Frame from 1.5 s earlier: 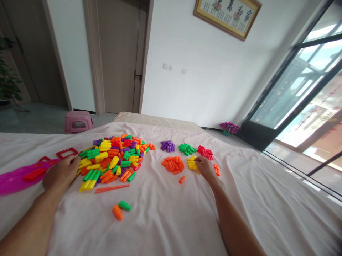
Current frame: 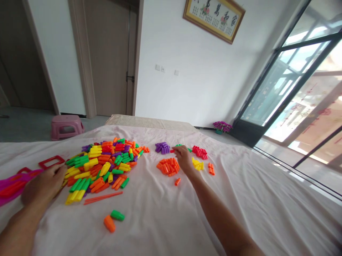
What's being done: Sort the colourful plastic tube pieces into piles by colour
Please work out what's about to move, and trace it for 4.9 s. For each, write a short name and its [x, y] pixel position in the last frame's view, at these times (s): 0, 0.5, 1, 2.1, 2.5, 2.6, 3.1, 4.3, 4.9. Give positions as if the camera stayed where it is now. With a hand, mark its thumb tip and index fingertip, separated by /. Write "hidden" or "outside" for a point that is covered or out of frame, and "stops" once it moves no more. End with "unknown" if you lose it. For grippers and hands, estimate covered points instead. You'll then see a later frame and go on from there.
red tube piece: [173, 151] [195, 149] hidden hidden hidden hidden hidden hidden hidden
orange multi-tube block: hidden hidden hidden [151, 158] [195, 154] [200, 157] [169, 172] [170, 176] [169, 175]
right hand: [176, 151]/[172, 149] [197, 153]/[194, 153] [192, 150]/[189, 150] [154, 158]/[152, 155] [197, 155]/[196, 152] [202, 157]/[201, 155] [172, 171]/[171, 170] [172, 172]/[170, 170] [180, 186]/[177, 183]

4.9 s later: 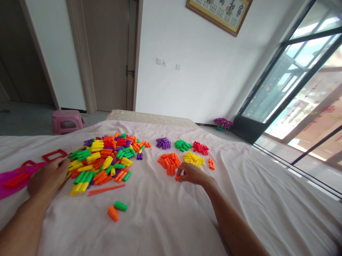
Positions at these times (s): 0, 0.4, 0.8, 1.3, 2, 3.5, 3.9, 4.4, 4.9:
single orange tube piece: [178, 178] [182, 171] [178, 169] stops
yellow tube block: hidden hidden hidden [126, 161] [129, 157] [195, 161] hidden hidden hidden
single yellow tube piece: hidden hidden hidden hidden hidden [141, 168] [141, 168] [140, 169] [188, 156]
right hand: [181, 180]/[178, 177] [186, 171]/[181, 171] [181, 166]/[177, 164] [147, 173]/[140, 168] [132, 163]/[130, 158] [197, 155]/[194, 154] [177, 153]/[173, 151] [143, 172]/[138, 171] [188, 160]/[186, 154]

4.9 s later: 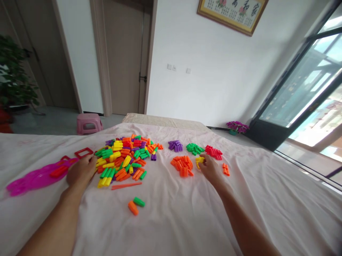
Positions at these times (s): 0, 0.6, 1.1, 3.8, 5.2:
single yellow tube piece: [200, 160] [212, 171] hidden hidden hidden
left hand: [96, 155]/[93, 158] [99, 157]/[98, 158] [94, 156]/[101, 154] [87, 178]/[85, 180] [98, 176]/[98, 174]
right hand: [201, 163]/[199, 157] [209, 174]/[214, 166] [172, 183]/[167, 176] [163, 190]/[155, 188] [162, 190]/[154, 186]

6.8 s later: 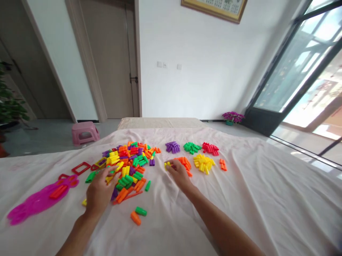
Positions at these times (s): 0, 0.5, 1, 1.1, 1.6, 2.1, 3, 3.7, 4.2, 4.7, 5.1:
yellow tube block: [167, 164] [211, 164] [209, 168] [210, 168] [204, 168] [204, 168] [204, 168] [204, 168] [204, 168] hidden hidden
green tube piece: [148, 186] [148, 186] [148, 186] [148, 186] [148, 186] [148, 184] [190, 148] hidden hidden hidden hidden
green tube piece: hidden hidden hidden hidden hidden [138, 176] [138, 176] [138, 176] [146, 169] [191, 139] [185, 142]
right hand: [167, 166]/[166, 165] [214, 163]/[212, 161] [212, 166]/[211, 165] [212, 165]/[211, 165] [178, 167]/[176, 168] [150, 184]/[146, 184] [191, 149]/[190, 148] [138, 182]/[133, 174] [145, 172]/[141, 168] [191, 140]/[192, 139] [185, 142]/[186, 141]

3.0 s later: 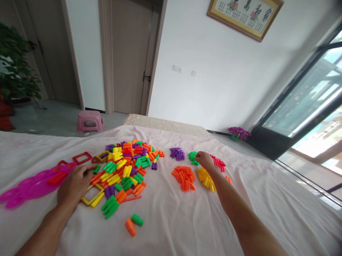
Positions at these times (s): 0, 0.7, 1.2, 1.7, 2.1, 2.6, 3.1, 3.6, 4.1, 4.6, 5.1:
green tube piece: [139, 178] [138, 177] [148, 171] [197, 148] [191, 150] hidden hidden hidden hidden hidden hidden
green tube piece: hidden hidden [127, 183] [127, 183] [127, 183] [127, 183] [127, 183] [131, 179] [193, 146] [197, 152] hidden
right hand: [197, 159]/[196, 158] [139, 185]/[135, 175] [147, 176]/[144, 170] [198, 149]/[199, 148] [191, 150]/[192, 150] [186, 144]/[184, 144] [131, 182]/[131, 177] [135, 180]/[135, 177] [197, 147]/[196, 146] [198, 152]/[196, 151] [176, 147]/[173, 145]

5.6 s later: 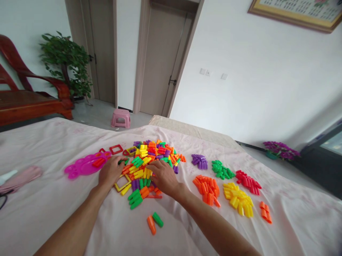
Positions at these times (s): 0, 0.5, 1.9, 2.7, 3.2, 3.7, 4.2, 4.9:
green tube piece: hidden hidden [148, 163] [175, 163] [209, 162] [229, 167] hidden hidden
left hand: [124, 161]/[126, 160] [123, 161]/[127, 160] [140, 162]/[141, 157] [143, 163]/[141, 161] [126, 157]/[126, 155] stops
right hand: [153, 176]/[145, 168] [149, 183]/[147, 169] [149, 167]/[147, 164] [175, 167]/[173, 167] [212, 163]/[210, 160] [232, 166]/[231, 165] [229, 165]/[227, 164] [167, 171]/[161, 165]

